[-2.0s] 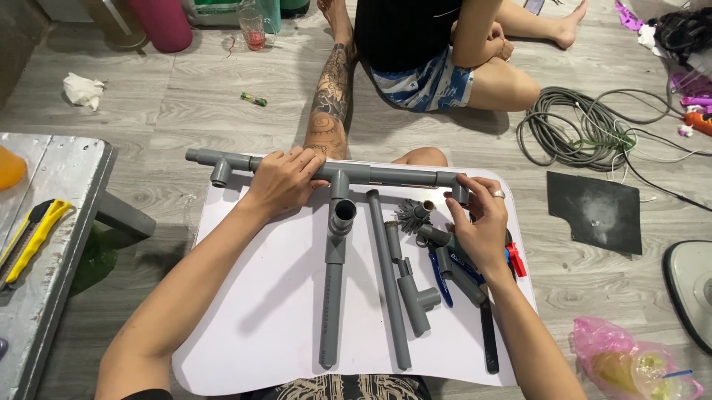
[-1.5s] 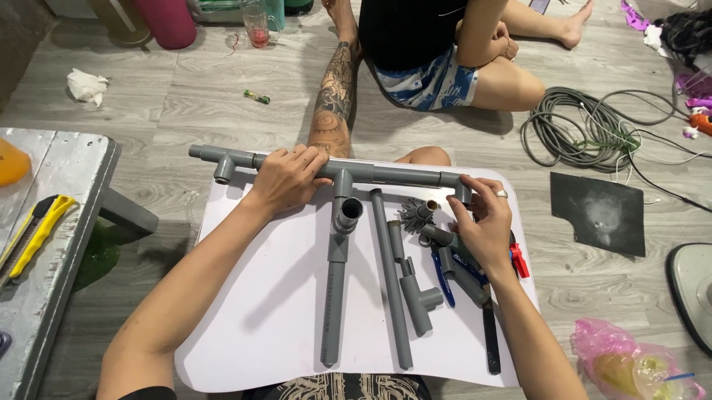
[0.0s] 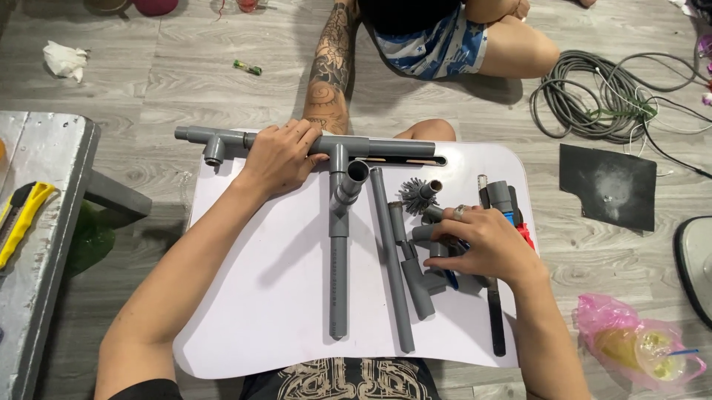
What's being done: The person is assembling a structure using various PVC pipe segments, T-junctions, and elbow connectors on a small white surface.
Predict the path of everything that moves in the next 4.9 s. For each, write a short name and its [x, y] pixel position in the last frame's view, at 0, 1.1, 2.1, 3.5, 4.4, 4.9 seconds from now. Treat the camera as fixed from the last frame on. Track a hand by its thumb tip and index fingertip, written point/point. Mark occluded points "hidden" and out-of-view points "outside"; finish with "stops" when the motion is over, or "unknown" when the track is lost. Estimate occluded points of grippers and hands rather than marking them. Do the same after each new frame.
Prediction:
gray PVC pipe assembly with T-junctions: [338, 153] [344, 152] [339, 149] [347, 165] [356, 158] [345, 160]
blue plastic faucet with red handle: [508, 217] [508, 217] [516, 233] [502, 164] [497, 165] [473, 168]
left hand: [329, 153]/[317, 134] [332, 152]/[323, 131] [328, 147]/[319, 129] [337, 164]/[326, 146] [347, 160]/[333, 144] [336, 159]/[323, 142]
right hand: [429, 254]/[436, 240] [503, 186]/[501, 195] [495, 207]/[520, 198] [452, 180]/[448, 156] [455, 175]/[452, 150] [474, 170]/[473, 153]

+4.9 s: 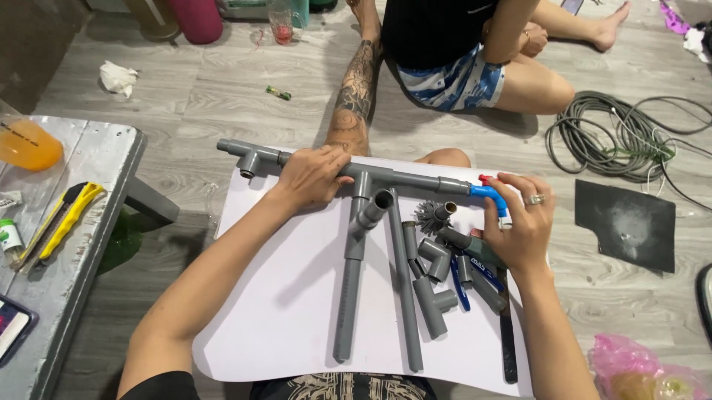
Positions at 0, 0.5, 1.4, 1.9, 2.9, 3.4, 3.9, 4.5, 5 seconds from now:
blue plastic faucet with red handle: [485, 192] [479, 177] stops
long dark flat blade: [504, 306] [504, 306] [501, 292] [502, 293] [500, 294] [506, 289] [508, 288] [504, 292] [503, 293]
right hand: [487, 195]/[486, 179] [468, 201]/[459, 186] [493, 222]/[504, 212] [489, 223]/[507, 211] [489, 227]/[506, 211] [495, 225]/[516, 206] [499, 225]/[509, 204] [489, 222]/[502, 211] [489, 229]/[501, 214]

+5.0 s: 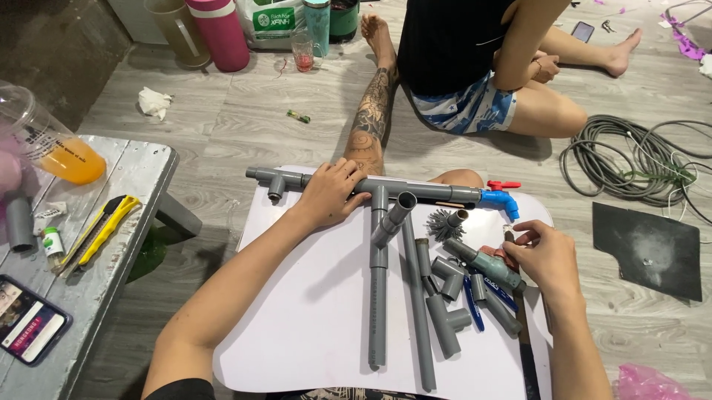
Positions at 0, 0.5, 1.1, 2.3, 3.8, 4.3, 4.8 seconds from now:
left hand: [369, 194]/[361, 180] [369, 196]/[362, 179] [370, 192]/[364, 176] [369, 194]/[363, 177] [368, 192]/[374, 168] stops
right hand: [504, 248]/[516, 233] [507, 244]/[515, 229] [506, 240]/[516, 226] [508, 236]/[522, 224] [508, 209]/[513, 187] stops

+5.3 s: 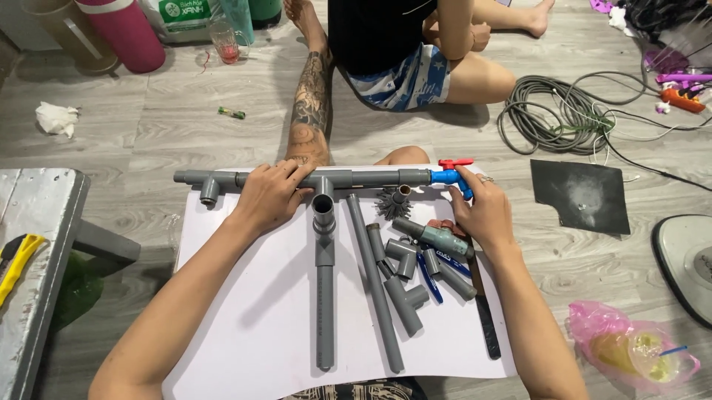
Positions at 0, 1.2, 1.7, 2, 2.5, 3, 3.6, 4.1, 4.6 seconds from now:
right hand: [452, 190]/[456, 167] [452, 194]/[454, 171] [452, 194]/[453, 173] [453, 194]/[455, 168] [454, 195]/[452, 170] [452, 198]/[453, 168] [447, 202]/[455, 171] stops

